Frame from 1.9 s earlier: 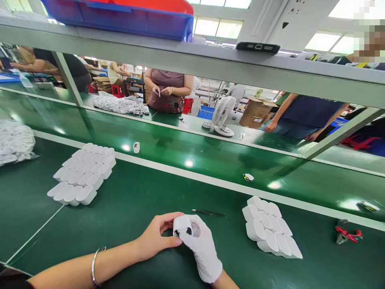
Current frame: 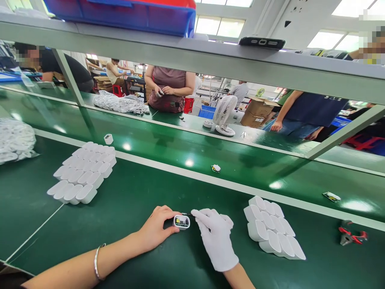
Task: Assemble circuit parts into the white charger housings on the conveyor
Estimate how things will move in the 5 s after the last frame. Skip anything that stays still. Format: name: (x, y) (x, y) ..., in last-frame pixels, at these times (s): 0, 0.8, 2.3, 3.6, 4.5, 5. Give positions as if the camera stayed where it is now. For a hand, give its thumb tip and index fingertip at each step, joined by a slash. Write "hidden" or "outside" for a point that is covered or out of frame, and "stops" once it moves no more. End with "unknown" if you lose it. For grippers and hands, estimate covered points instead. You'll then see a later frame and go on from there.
left hand: (177, 227)/(184, 216) (178, 230)/(183, 216) (178, 231)/(184, 220) (178, 230)/(184, 223) (178, 229)/(183, 221) (153, 183)/(156, 165)
right hand: (200, 214)/(190, 212) (207, 218)/(195, 215) (205, 221)/(191, 215) (203, 220)/(190, 215) (200, 219)/(188, 217) (208, 213)/(200, 211)

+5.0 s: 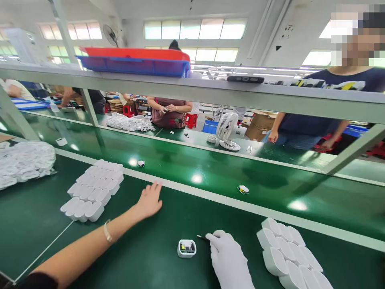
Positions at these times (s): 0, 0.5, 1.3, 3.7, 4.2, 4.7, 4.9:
white charger housing with circuit inside: (187, 248) (178, 219) (162, 169) stops
black tweezers: (206, 238) (209, 242) (215, 249) stops
circuit module with white cap: (141, 164) (139, 162) (163, 228) (162, 209) (166, 218) (171, 229) (171, 231)
circuit module with white cap: (243, 189) (243, 189) (221, 185) (204, 217) stops
left hand: (158, 200)/(160, 182) (146, 161)/(142, 157) (161, 226)/(167, 210) unknown

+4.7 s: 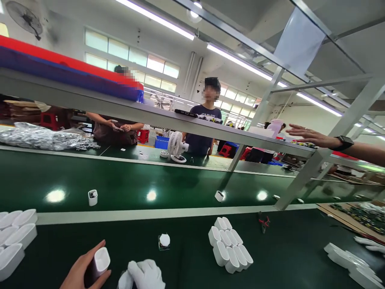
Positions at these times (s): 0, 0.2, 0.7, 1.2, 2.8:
circuit module with white cap: (125, 281) (125, 285) (127, 279) (128, 274) hidden
white charger housing: (99, 263) (99, 267) (103, 267) (105, 271) outside
left hand: (102, 263)/(103, 241) (105, 267)/(106, 241) (107, 277)/(112, 237) (107, 281)/(117, 240) outside/(117, 256)
right hand: (126, 281)/(127, 268) outside/(128, 262) outside/(129, 254) (131, 281)/(129, 255) unknown

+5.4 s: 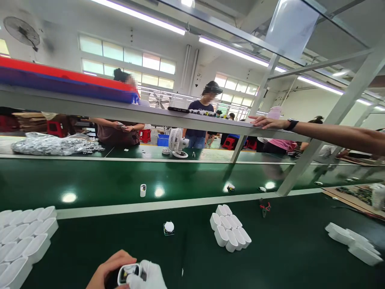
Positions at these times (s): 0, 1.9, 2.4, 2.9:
circuit module with white cap: hidden hidden (226, 119) (246, 131)
right hand: (243, 125)/(238, 140) (226, 168)/(218, 162) (244, 112)/(240, 115) (271, 122)/(265, 123)

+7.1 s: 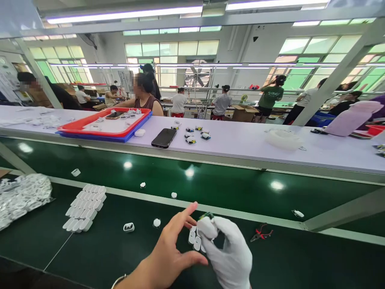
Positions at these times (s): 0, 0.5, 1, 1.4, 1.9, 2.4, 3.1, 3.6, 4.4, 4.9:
circuit module with white cap: (191, 140) (191, 140) (209, 162) (244, 227) (264, 252) (274, 158) (294, 147) (294, 147) hidden hidden
circuit module with white cap: (189, 135) (189, 135) (189, 135) (189, 135) (189, 135) (189, 135) (212, 161) (229, 229) (278, 153) (261, 147)
circuit module with white cap: (206, 136) (206, 136) (206, 136) (206, 136) (206, 136) (206, 136) (206, 136) (206, 136) (207, 137) (216, 140)
left hand: (204, 253)/(193, 206) (188, 155)/(185, 147) (206, 165)/(205, 146) (243, 237)/(242, 193) (265, 271)/(266, 224) (217, 172)/(209, 153) (211, 159)/(213, 145) (206, 223)/(229, 179) (211, 141)/(206, 134) (216, 141)/(216, 142)

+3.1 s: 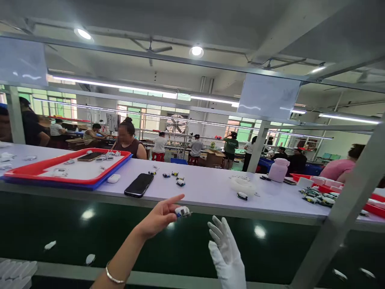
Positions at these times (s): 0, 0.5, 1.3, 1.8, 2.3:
circuit module with white cap: (182, 212) outside (238, 199) (226, 194) (231, 194)
circuit module with white cap: (180, 183) (180, 183) (181, 182) (188, 187) (170, 207)
left hand: (181, 209)/(184, 193) outside/(196, 232) (184, 186)/(180, 179) (188, 187)/(188, 188) (160, 209)/(177, 199)
right hand: (213, 236)/(220, 216) outside/(187, 268) (234, 197)/(234, 191) (231, 192)/(226, 188) (235, 180)/(230, 175)

